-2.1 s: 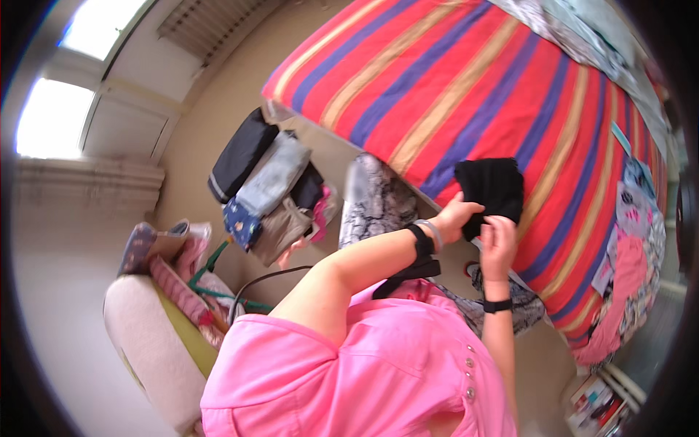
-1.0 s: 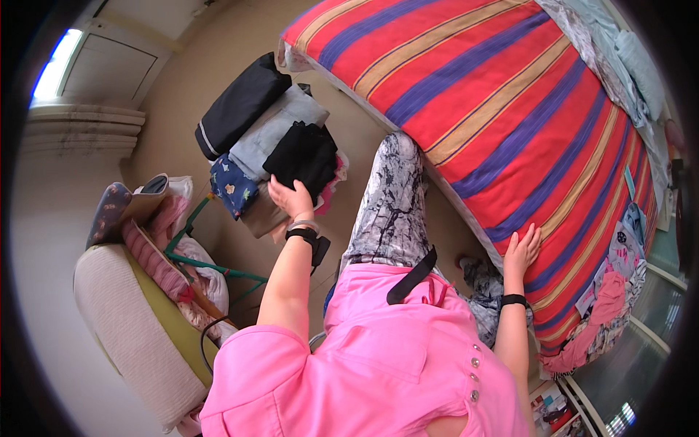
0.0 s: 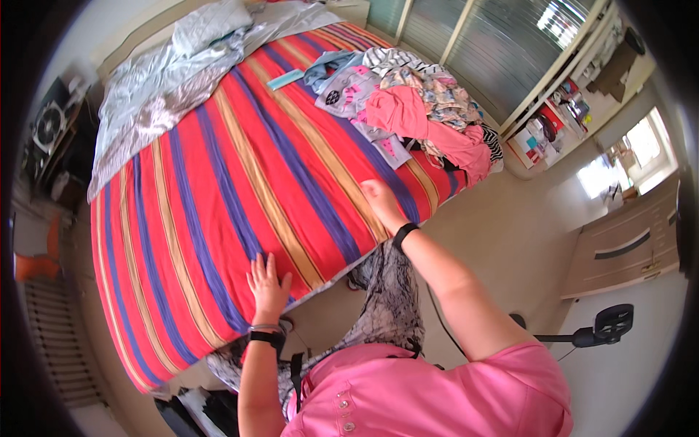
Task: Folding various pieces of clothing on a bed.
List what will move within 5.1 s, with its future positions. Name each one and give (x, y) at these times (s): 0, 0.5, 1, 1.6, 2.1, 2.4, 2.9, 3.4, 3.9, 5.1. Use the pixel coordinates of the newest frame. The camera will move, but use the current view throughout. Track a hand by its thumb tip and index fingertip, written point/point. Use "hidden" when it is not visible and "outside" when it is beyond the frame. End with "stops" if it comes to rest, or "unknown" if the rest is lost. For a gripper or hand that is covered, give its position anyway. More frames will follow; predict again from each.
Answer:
coral pink pants: (426, 128) (434, 129) (395, 216) (275, 276) (277, 246) (255, 285) (244, 283) (136, 214) (57, 184) (136, 201)
left hand: (290, 276)/(269, 255) (294, 279)/(273, 257) (291, 266)/(288, 250) (92, 302)/(99, 287) (157, 277)/(160, 245) (221, 241)/(206, 201) (164, 207)/(177, 186) unknown
right hand: (365, 187)/(363, 185) (403, 132)/(404, 132) (243, 290)/(239, 276) (379, 248)/(380, 241) (279, 183)/(257, 157) (216, 218)/(181, 183) (214, 202)/(201, 179) (219, 95)/(209, 79) unknown

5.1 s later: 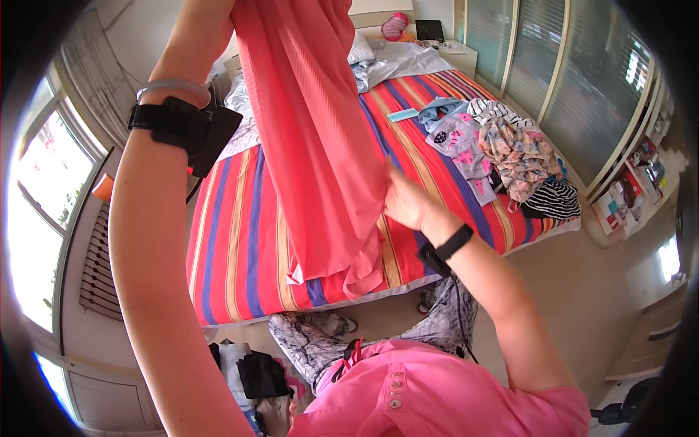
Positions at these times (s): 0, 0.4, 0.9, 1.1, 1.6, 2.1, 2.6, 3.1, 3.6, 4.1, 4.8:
coral pink pants: (317, 142) (337, 66) (318, 105) (289, 178) (356, 242) (366, 242) (353, 252) (343, 218) (335, 188) (366, 247) (356, 224)
left hand: outside outside (101, 30)/(107, 26) (135, 78)/(139, 74) (279, 173)/(275, 166) (349, 282)/(348, 285) (303, 268)/(304, 257) (267, 153)/(268, 143) (302, 236)/(302, 223) (340, 312)/(343, 307) (349, 276)/(348, 251)
right hand: (387, 162)/(359, 180) (431, 7)/(413, 9) (432, 28)/(413, 27) (400, 189)/(385, 160) (409, 258)/(405, 255) (416, 263)/(410, 260) (438, 226)/(429, 205) (408, 91)/(404, 88) (422, 202)/(417, 195) (424, 283)/(420, 284) (394, 263)/(389, 237)

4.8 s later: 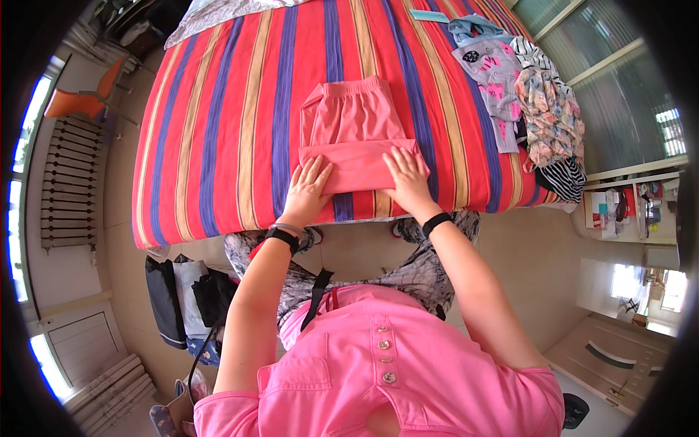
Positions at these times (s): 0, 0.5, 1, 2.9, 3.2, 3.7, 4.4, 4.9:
coral pink pants: (356, 138) (350, 175) (351, 155) (213, 299) (219, 295) (223, 307) stops
floral print garment: (549, 118) (549, 118) (549, 118) (549, 118) (549, 118) (549, 118) (558, 118) (459, 157)
left hand: (328, 194)/(333, 163) (306, 206)/(308, 198) (336, 188)/(332, 162) (236, 305)/(211, 301) (217, 285)/(200, 281) (353, 203)/(344, 167) unknown
right hand: (386, 187)/(387, 155) (404, 201)/(402, 193) (381, 189)/(375, 158) (387, 196)/(391, 170) (372, 201)/(378, 175) (453, 162)/(452, 157) (521, 101)/(526, 99) (345, 206)/(343, 185)

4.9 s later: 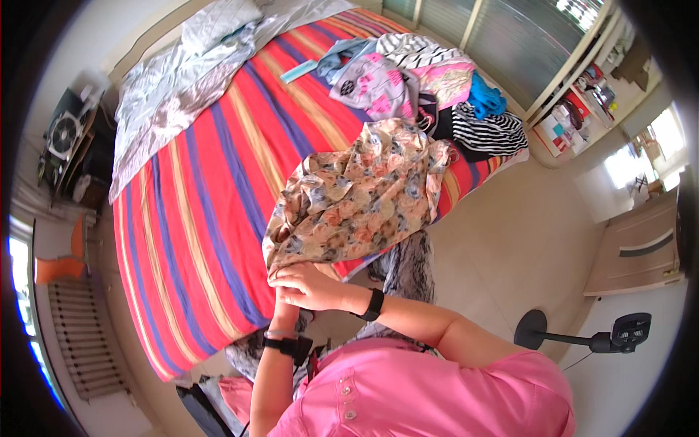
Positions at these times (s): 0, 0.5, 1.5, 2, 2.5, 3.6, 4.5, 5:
floral print garment: (360, 199) (305, 247) (284, 239) (312, 237) (316, 246) (278, 254) (295, 263) (190, 322)
left hand: (297, 275)/(290, 258) (214, 289)/(219, 280) (175, 242)/(175, 231) (258, 245)/(250, 243) (304, 287)/(302, 289) (142, 217)/(139, 204) (256, 285)/(262, 285) (76, 289)/(80, 271)
right hand: (282, 296)/(272, 281) (360, 196)/(362, 184) (400, 135)/(386, 140) (414, 221)/(404, 234) (445, 198)/(432, 198) (457, 176)/(439, 169) (421, 226)/(411, 231) (336, 263)/(322, 261)

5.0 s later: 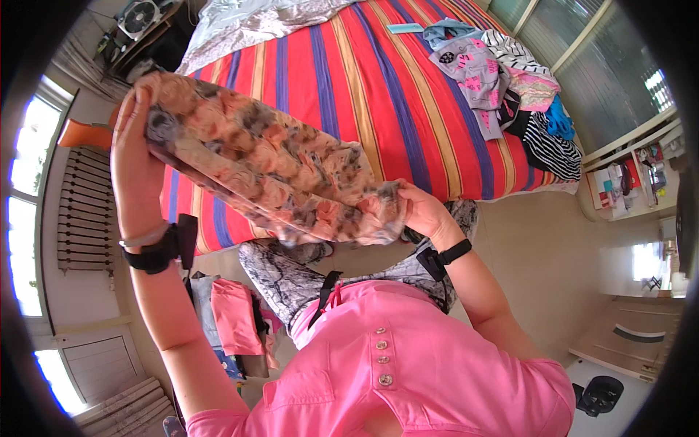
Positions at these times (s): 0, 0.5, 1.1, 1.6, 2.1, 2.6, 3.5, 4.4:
floral print garment: (262, 164) (241, 160) (308, 27) (315, 47) (316, 79) (322, 60) (345, 115) (282, 74)
left hand: (140, 92)/(156, 78) (59, 89)/(75, 72) (85, 34)/(99, 22) (110, 46)/(119, 31) (150, 67)/(155, 44) (130, 59)/(141, 57) outside outside
right hand: (402, 189)/(390, 183) (411, 78)/(382, 78) unknown

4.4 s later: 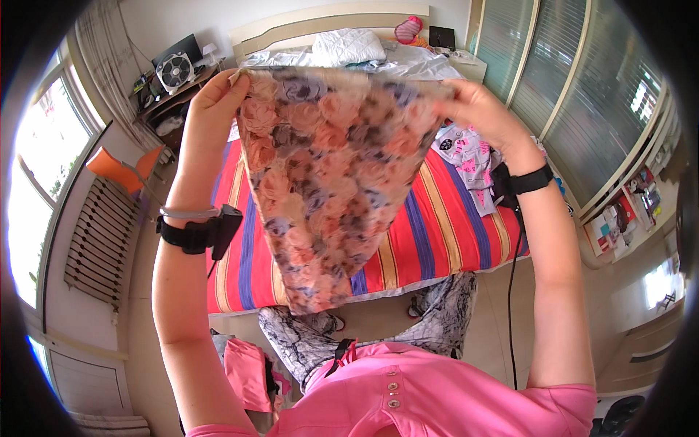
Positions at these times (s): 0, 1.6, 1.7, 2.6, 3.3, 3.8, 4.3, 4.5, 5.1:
floral print garment: (328, 169) (352, 140) (347, 134) (362, 227) (362, 223) (361, 218) (362, 243) (360, 235) (357, 234)
left hand: (243, 78)/(255, 71) (288, 107)/(293, 104) (282, 93)/(286, 88) (325, 255)/(327, 259) (351, 249)/(343, 230) (328, 267)/(332, 259) (322, 236)/(316, 233) (347, 243)/(339, 227) (330, 271)/(323, 265)
right hand: (432, 109)/(423, 103) (424, 95)/(416, 95) (428, 85)/(417, 83) (414, 235)/(416, 239) (387, 243)/(389, 223) (408, 252)/(404, 246) (403, 221)/(403, 214) (373, 237)/(376, 220) (392, 260)/(386, 239)

